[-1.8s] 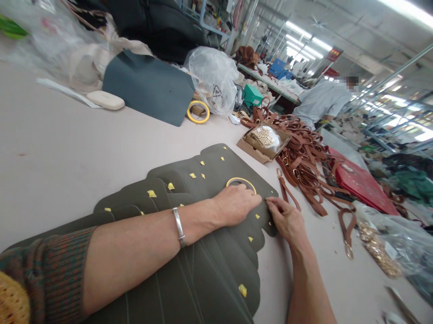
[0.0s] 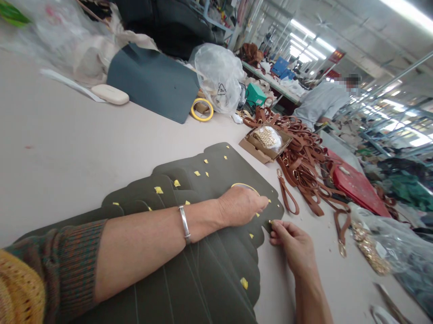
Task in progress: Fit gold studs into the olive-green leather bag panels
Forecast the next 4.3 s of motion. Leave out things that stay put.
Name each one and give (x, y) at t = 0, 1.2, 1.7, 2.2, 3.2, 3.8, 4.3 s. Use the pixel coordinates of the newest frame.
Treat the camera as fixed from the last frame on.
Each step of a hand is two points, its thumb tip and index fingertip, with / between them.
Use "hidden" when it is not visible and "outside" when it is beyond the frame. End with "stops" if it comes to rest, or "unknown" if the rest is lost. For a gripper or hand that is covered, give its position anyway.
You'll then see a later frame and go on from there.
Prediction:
yellow tape roll: (245, 193) hidden (251, 200) (249, 198) (240, 190) stops
left hand: (258, 210)/(258, 210) (264, 212)/(268, 213) (269, 220)/(276, 205) (265, 216)/(262, 216) (250, 208)/(250, 210) stops
right hand: (272, 221)/(271, 225) (269, 220)/(267, 225) (273, 223)/(272, 213) (268, 219)/(266, 218) (275, 207)/(276, 210) stops

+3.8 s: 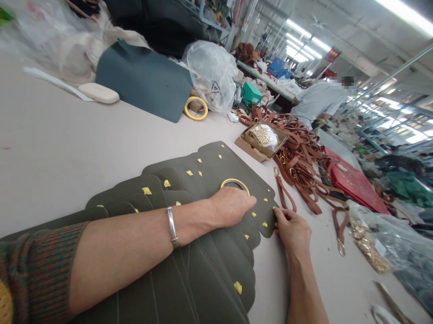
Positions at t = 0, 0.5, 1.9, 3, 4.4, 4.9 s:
left hand: (246, 208)/(246, 210) (246, 209)/(246, 210) (249, 190)/(251, 193) (258, 206)/(264, 193) (238, 199)/(242, 203) (241, 200)/(242, 203)
right hand: (275, 208)/(274, 211) (273, 206)/(271, 210) (247, 213)/(246, 201) (263, 206)/(258, 201) (262, 205)/(261, 209) (263, 207)/(262, 209)

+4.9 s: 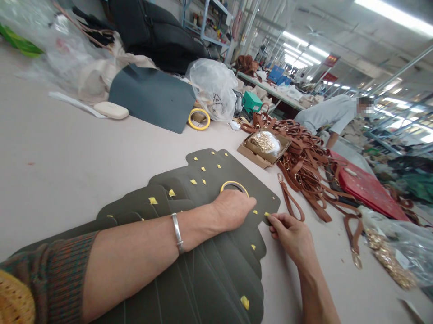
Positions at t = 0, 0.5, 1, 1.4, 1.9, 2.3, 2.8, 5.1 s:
yellow tape roll: (234, 192) (240, 193) (245, 199) (243, 196) (237, 192) (233, 192) (234, 192) hidden
stack of olive-green leather panels: (194, 252) (194, 252) (194, 252) (194, 252) (194, 252) (194, 252) (194, 252) (156, 286)
left hand: (245, 208)/(246, 211) (251, 209)/(253, 211) (263, 218)/(271, 203) (258, 215)/(260, 211) (250, 207)/(251, 211) (243, 208)/(246, 212) (247, 209)/(247, 212) (273, 124)/(281, 133)
right hand: (268, 214)/(268, 217) (267, 211)/(264, 217) (268, 217)/(265, 209) (264, 216)/(260, 216) (283, 208)/(284, 209) (274, 205)/(274, 209) (277, 206)/(278, 207) (212, 183)/(211, 177)

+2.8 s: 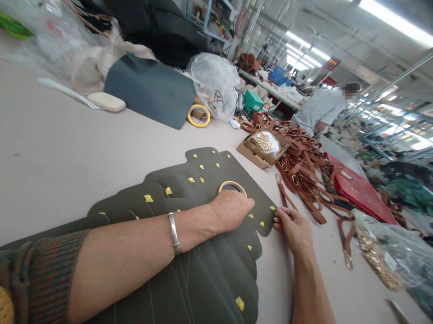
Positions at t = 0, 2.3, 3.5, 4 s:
yellow tape roll: (233, 192) hidden (60, 120) (8, 140)
stack of olive-green leather panels: (190, 251) (169, 280) (125, 317) outside
left hand: (245, 210)/(245, 213) (280, 124)/(287, 134) (91, 127)/(99, 106) unknown
right hand: (275, 207)/(275, 208) (211, 182)/(209, 176) (148, 304)/(188, 223) (142, 296)/(203, 212)

